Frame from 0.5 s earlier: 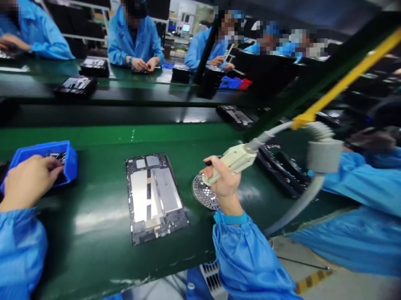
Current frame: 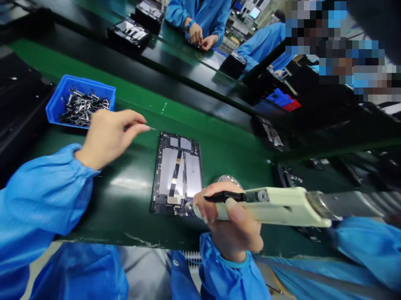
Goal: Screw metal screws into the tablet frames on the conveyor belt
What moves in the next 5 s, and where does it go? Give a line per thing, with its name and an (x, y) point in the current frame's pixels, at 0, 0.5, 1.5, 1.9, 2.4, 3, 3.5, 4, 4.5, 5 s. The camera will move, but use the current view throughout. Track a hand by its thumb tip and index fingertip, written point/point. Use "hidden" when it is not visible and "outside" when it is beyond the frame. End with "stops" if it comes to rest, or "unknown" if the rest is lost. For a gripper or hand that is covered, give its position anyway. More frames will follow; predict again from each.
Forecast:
cream electric screwdriver: (269, 207) (258, 212) (362, 202) (297, 180) (291, 177) (309, 178) (239, 102) (193, 99) (189, 101) (361, 95)
small metal bracket: (152, 128) hidden hidden (183, 147) (169, 129) (166, 132) (166, 135) (165, 131) (163, 132) hidden
left hand: (147, 124)/(144, 125) (197, 182)/(196, 184) (195, 182)/(192, 185) (184, 146)/(176, 148) (170, 128)/(163, 129) (164, 129)/(161, 133) (162, 133)/(160, 134) (162, 134)/(162, 134) (160, 133)/(162, 133) (169, 134)/(166, 128)
right hand: (229, 206)/(206, 196) (218, 205)/(202, 197) (337, 194)/(290, 181) (279, 164)/(258, 166) (270, 161)/(254, 165) (299, 167)/(272, 164) (213, 89)/(200, 104) (178, 88)/(172, 99) (171, 88)/(168, 103) (387, 52)/(305, 72)

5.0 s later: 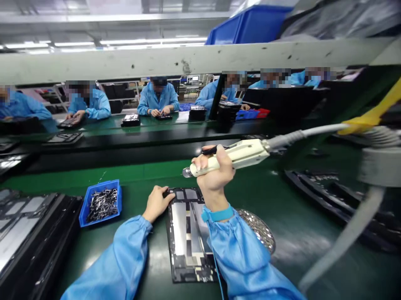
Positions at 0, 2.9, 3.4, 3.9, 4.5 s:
cream electric screwdriver: (233, 157) (296, 211) (292, 208) (303, 207) (308, 207)
black tablet frame with silver panels: (16, 225) (185, 227) stops
left hand: (172, 194)/(168, 189) (170, 236)/(159, 236) unknown
right hand: (221, 145)/(207, 151) (268, 199)/(263, 205) (265, 198)/(262, 207) (277, 196)/(265, 200) (280, 193)/(273, 196)

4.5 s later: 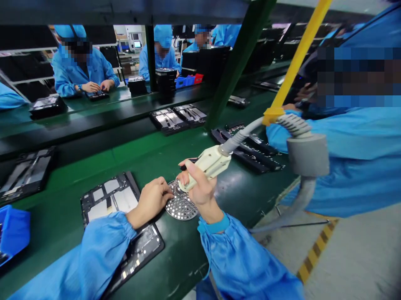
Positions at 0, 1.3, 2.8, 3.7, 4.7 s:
cream electric screwdriver: (207, 167) (193, 171) (111, 259) hidden (187, 173)
left hand: (170, 196)/(171, 198) (158, 199)/(161, 202) (23, 236)/(25, 236) (138, 235)/(132, 241) (101, 207)/(100, 211)
right hand: (184, 161)/(186, 164) (171, 169)/(177, 178) (84, 275)/(100, 262) unknown

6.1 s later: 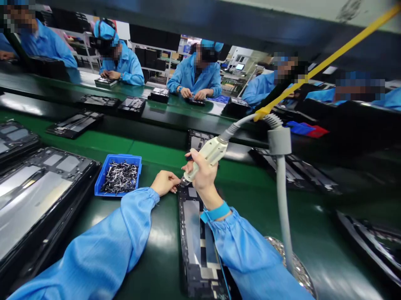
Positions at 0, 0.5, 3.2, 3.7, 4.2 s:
cream electric screwdriver: (207, 157) (199, 159) (395, 276) (372, 263) (373, 263)
black tablet frame with silver panels: (31, 200) (31, 200) (222, 235) (225, 237) (225, 237)
left hand: (180, 182)/(179, 184) (179, 183)/(179, 185) (199, 233)/(176, 203) unknown
right hand: (191, 150)/(189, 158) (183, 152)/(184, 161) (355, 247)/(332, 248) (336, 234)/(321, 240) (338, 236)/(319, 240)

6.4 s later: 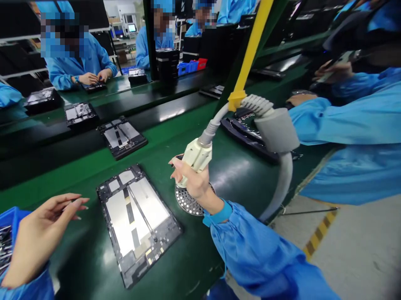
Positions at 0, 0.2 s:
small metal bracket: (87, 200) (97, 200)
left hand: (84, 200)/(80, 198) (93, 199)/(82, 199)

